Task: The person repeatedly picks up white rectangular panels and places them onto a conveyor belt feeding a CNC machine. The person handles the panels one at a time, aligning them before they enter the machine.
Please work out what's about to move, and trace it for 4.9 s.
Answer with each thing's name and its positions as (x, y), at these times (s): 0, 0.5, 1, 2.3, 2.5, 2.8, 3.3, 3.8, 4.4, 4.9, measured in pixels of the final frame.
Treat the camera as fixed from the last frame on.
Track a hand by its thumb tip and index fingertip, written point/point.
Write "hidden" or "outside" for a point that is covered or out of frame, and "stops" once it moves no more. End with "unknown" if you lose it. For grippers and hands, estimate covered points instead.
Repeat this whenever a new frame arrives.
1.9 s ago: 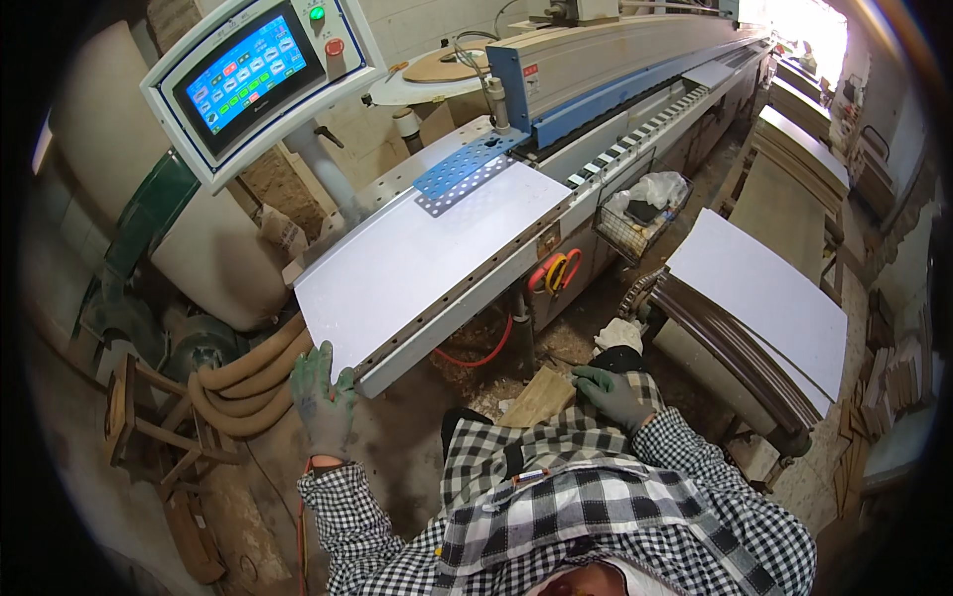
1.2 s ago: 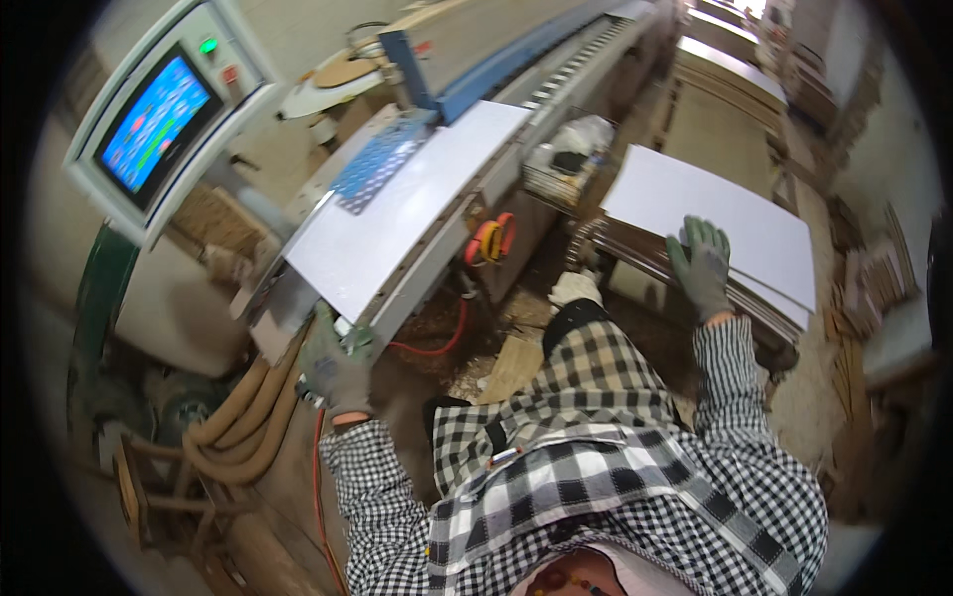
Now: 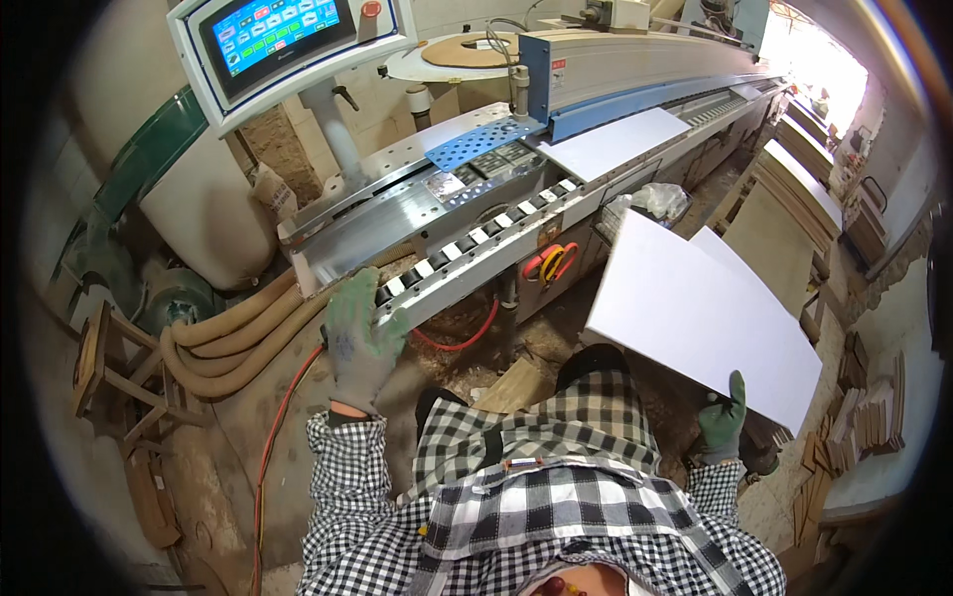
white rectangular panel: (703, 317) (467, 278) (392, 253) (418, 230) (428, 232) (458, 217) (524, 202) (643, 146) stops
white rectangular panel: (730, 256) (730, 256) (730, 256) (730, 256) (730, 256) (730, 256) (730, 256) (744, 325) (733, 331) (691, 309)
left hand: (405, 317)/(374, 272) (408, 398)/(370, 353) (342, 339)/(311, 310) (321, 356)/(296, 325) (319, 356)/(295, 325) (322, 351)/(300, 320) (367, 317)/(342, 285) (405, 293)/(376, 255) (403, 298)/(379, 258) (442, 338)/(404, 280)
right hand: (714, 393)/(726, 375) (528, 328)/(522, 290) (558, 313)/(536, 317) (567, 380)/(566, 367) (566, 381)/(566, 368) (563, 380)/(561, 369) (591, 361)/(588, 349) (703, 335)/(736, 321) (738, 380)/(723, 371) (709, 398)/(724, 373)

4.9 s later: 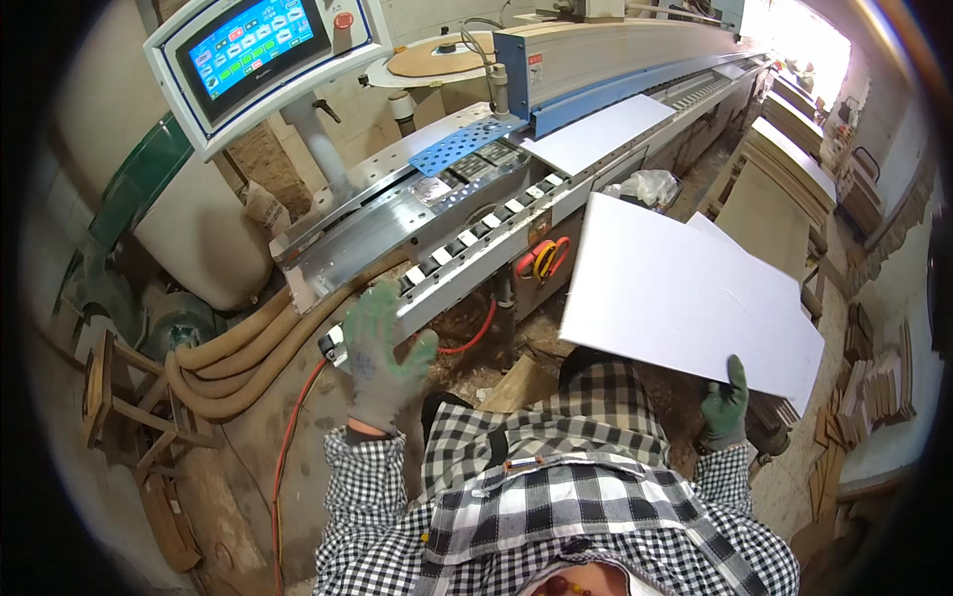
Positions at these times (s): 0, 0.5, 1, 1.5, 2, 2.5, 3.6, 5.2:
white rectangular panel: (688, 295) (441, 272) (393, 250) (400, 250) (407, 249) (410, 250) (472, 204) (648, 100)
white rectangular panel: (730, 246) (730, 246) (730, 246) (730, 246) (730, 246) (730, 246) (730, 246) (724, 319)
left hand: (438, 342)/(396, 287) (392, 392)/(359, 358) (341, 348)/(314, 327) (327, 360)/(293, 338) (321, 364)/(293, 339) (320, 365)/(292, 339) (412, 296)/(373, 268) (423, 316)/(392, 273)
right hand: (713, 384)/(726, 357) (509, 317)/(503, 280) (570, 314)/(552, 313) (574, 372)/(573, 358) (573, 376)/(572, 359) (571, 376)/(572, 359) (646, 324)/(648, 310) (741, 385)/(742, 366)

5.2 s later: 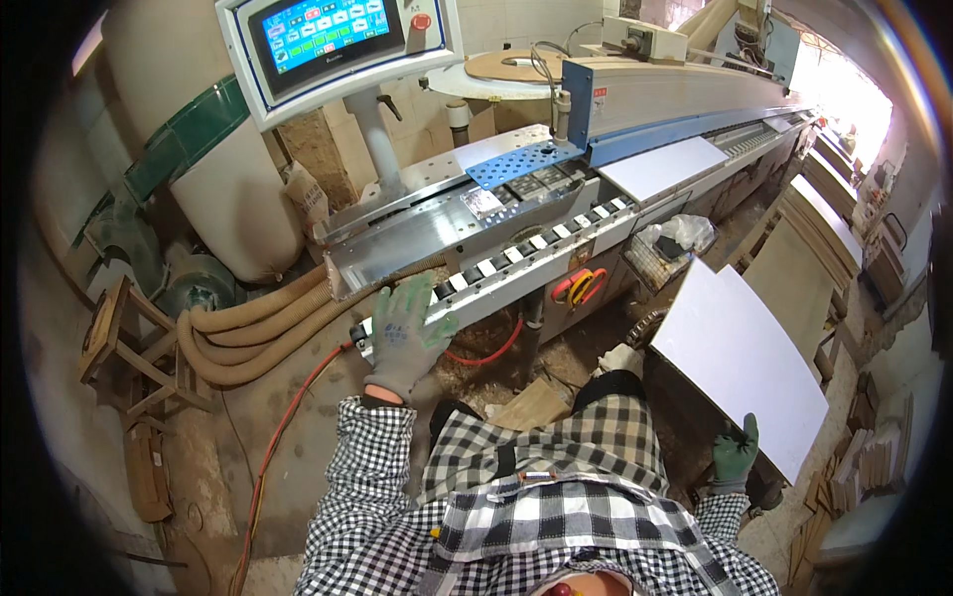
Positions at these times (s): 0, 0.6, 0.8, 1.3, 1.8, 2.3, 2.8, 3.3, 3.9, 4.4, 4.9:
white rectangular panel: (739, 365) (487, 289) (445, 275) (444, 254) (454, 251) (467, 243) (467, 246) (494, 235) (555, 213) (747, 142) (747, 142)
white rectangular panel: (752, 305) (752, 305) (752, 305) (756, 355) (750, 368) (745, 366) (744, 367) (740, 371) (740, 367) (650, 332) (479, 285)
left hand: (454, 322)/(431, 276) (431, 398)/(398, 354) (388, 370)/(359, 335) (372, 339)/(346, 305) (370, 340)/(346, 306) (359, 339)/(336, 306) (325, 351)/(311, 323) (357, 337)/(341, 306) (443, 300)/(423, 264) (494, 395)/(474, 327) (373, 392)/(348, 356)
right hand: (745, 432)/(748, 413) (536, 354)/(521, 325) (518, 300)/(494, 296) (717, 349)/(750, 336) (692, 394)/(711, 380) (741, 393)/(733, 389) (739, 397)/(730, 394) (752, 413)/(737, 419) (753, 428)/(755, 418) (688, 414)/(703, 387) (532, 303)/(507, 304)

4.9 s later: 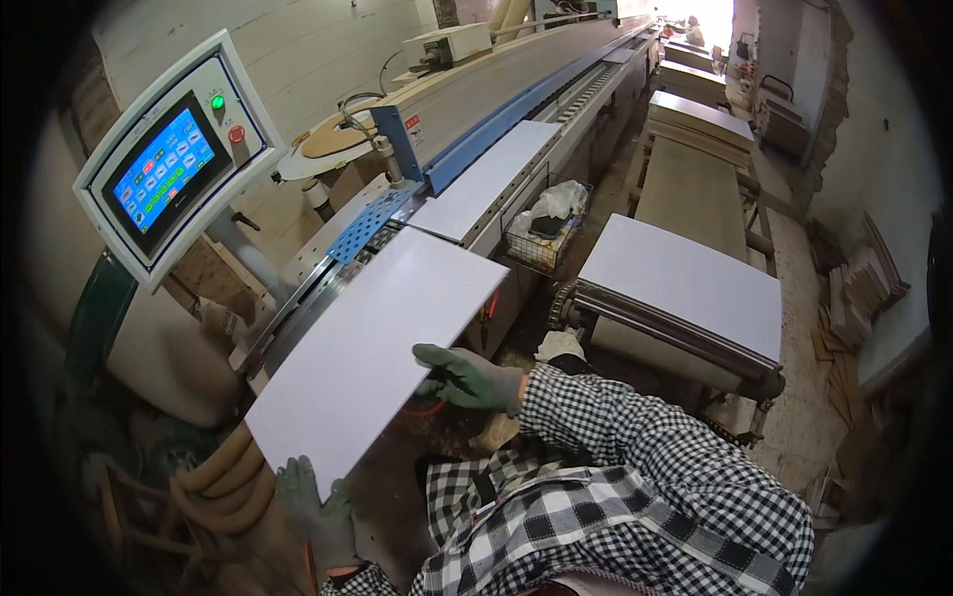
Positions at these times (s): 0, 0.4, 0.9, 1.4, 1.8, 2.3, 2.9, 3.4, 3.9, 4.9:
white rectangular panel: (372, 355) (335, 327) (342, 323) (342, 323) (337, 329) (319, 350) (326, 340) (347, 320) (549, 101) (549, 101)
white rectangular panel: (685, 283) (685, 283) (683, 288) (682, 289) (676, 292) (679, 293) (675, 294) (675, 295) (672, 299) (339, 368)
left hand: (340, 482)/(305, 461) (307, 444)/(278, 424) (303, 444)/(275, 424) (301, 445)/(276, 425) (298, 452)/(271, 431) (299, 463)/(269, 440) (308, 450)/(276, 426) (325, 423)/(292, 401) (360, 375)/(323, 354) (347, 472)/(303, 449)
right hand: (425, 349)/(407, 358) (554, 312)/(562, 289) (632, 339)/(660, 300) (682, 330)/(661, 333) (688, 327)/(684, 324) (703, 329)/(687, 336) (724, 330)/(702, 335) (726, 326)/(706, 335) (720, 338)/(719, 325) (442, 366)/(417, 343)

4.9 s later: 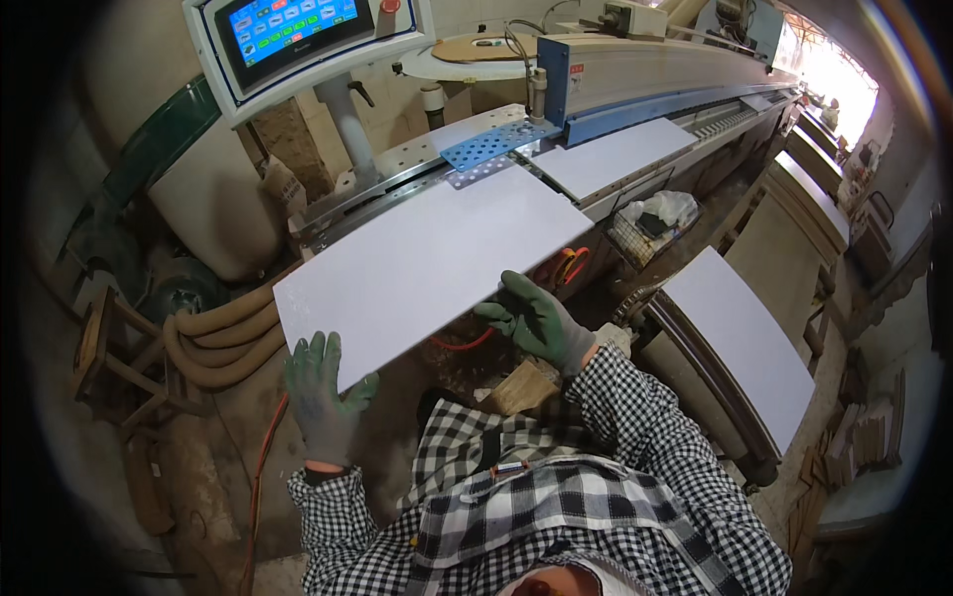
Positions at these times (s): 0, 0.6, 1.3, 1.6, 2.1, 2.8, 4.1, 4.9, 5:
white rectangular panel: (429, 268) (448, 226) (439, 231) (418, 235) (408, 236) (422, 236) (739, 110) stops
white rectangular panel: (743, 340) (744, 333) (736, 354) (734, 349) (731, 355) (734, 360) (720, 338) (437, 272) (421, 267)
left hand: (366, 376)/(332, 336) (342, 332)/(316, 296) (349, 320)/(319, 287) (361, 319)/(331, 286) (329, 343)/(302, 310) (323, 348)/(300, 311) (432, 287)/(404, 243) (365, 389)/(335, 348) (357, 374)/(324, 336)
right hand: (510, 309)/(496, 277) (694, 351)/(730, 333) (670, 374)/(663, 371) (726, 381)/(717, 375) (739, 406)/(717, 399) (746, 421)/(731, 409) (756, 416)/(746, 402) (514, 292)/(505, 264) (518, 270)/(499, 260)

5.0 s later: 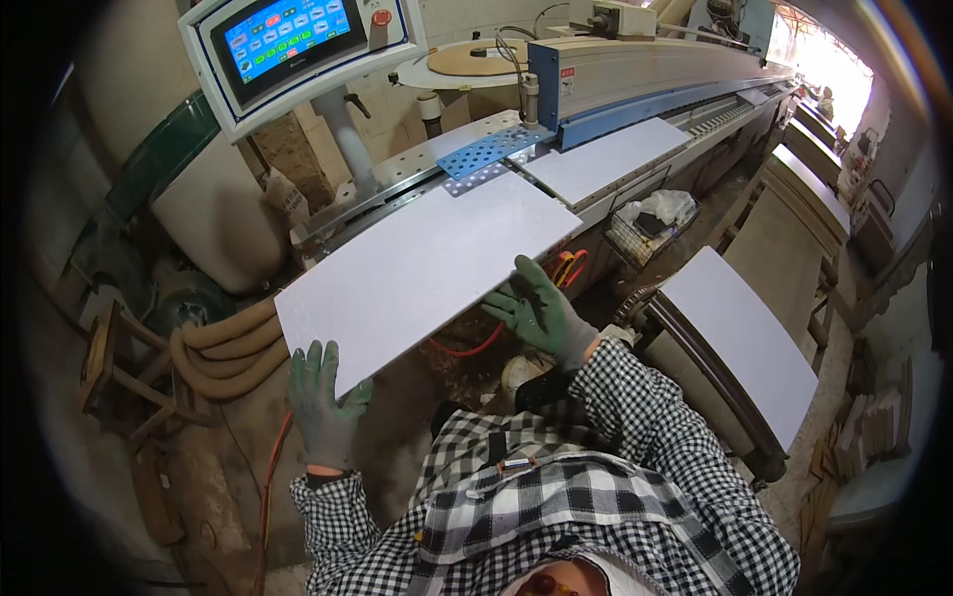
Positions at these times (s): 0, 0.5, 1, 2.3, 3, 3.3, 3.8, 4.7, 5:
white rectangular panel: (424, 276) (431, 247) (438, 235) (443, 236) (439, 247) (456, 237) (500, 213) (610, 161) (610, 161)
white rectangular panel: (744, 337) (745, 339) (746, 343) (740, 348) (738, 346) (737, 345) (738, 346) (535, 276) (455, 277)
left hand: (365, 382)/(331, 346) (355, 339)/(331, 303) (344, 337)/(320, 304) (320, 348)/(304, 316) (330, 351)/(309, 320) (353, 336)/(330, 305) (425, 292)/(399, 261) (441, 400)/(410, 340) (371, 391)/(342, 359)
right hand: (522, 275)/(502, 266) (710, 324)/(738, 311) (696, 357)/(730, 345) (737, 387)/(726, 389) (744, 388)/(730, 388) (750, 394)/(726, 393) (753, 397)/(735, 389) (597, 351)/(597, 315) (517, 319)/(498, 289)

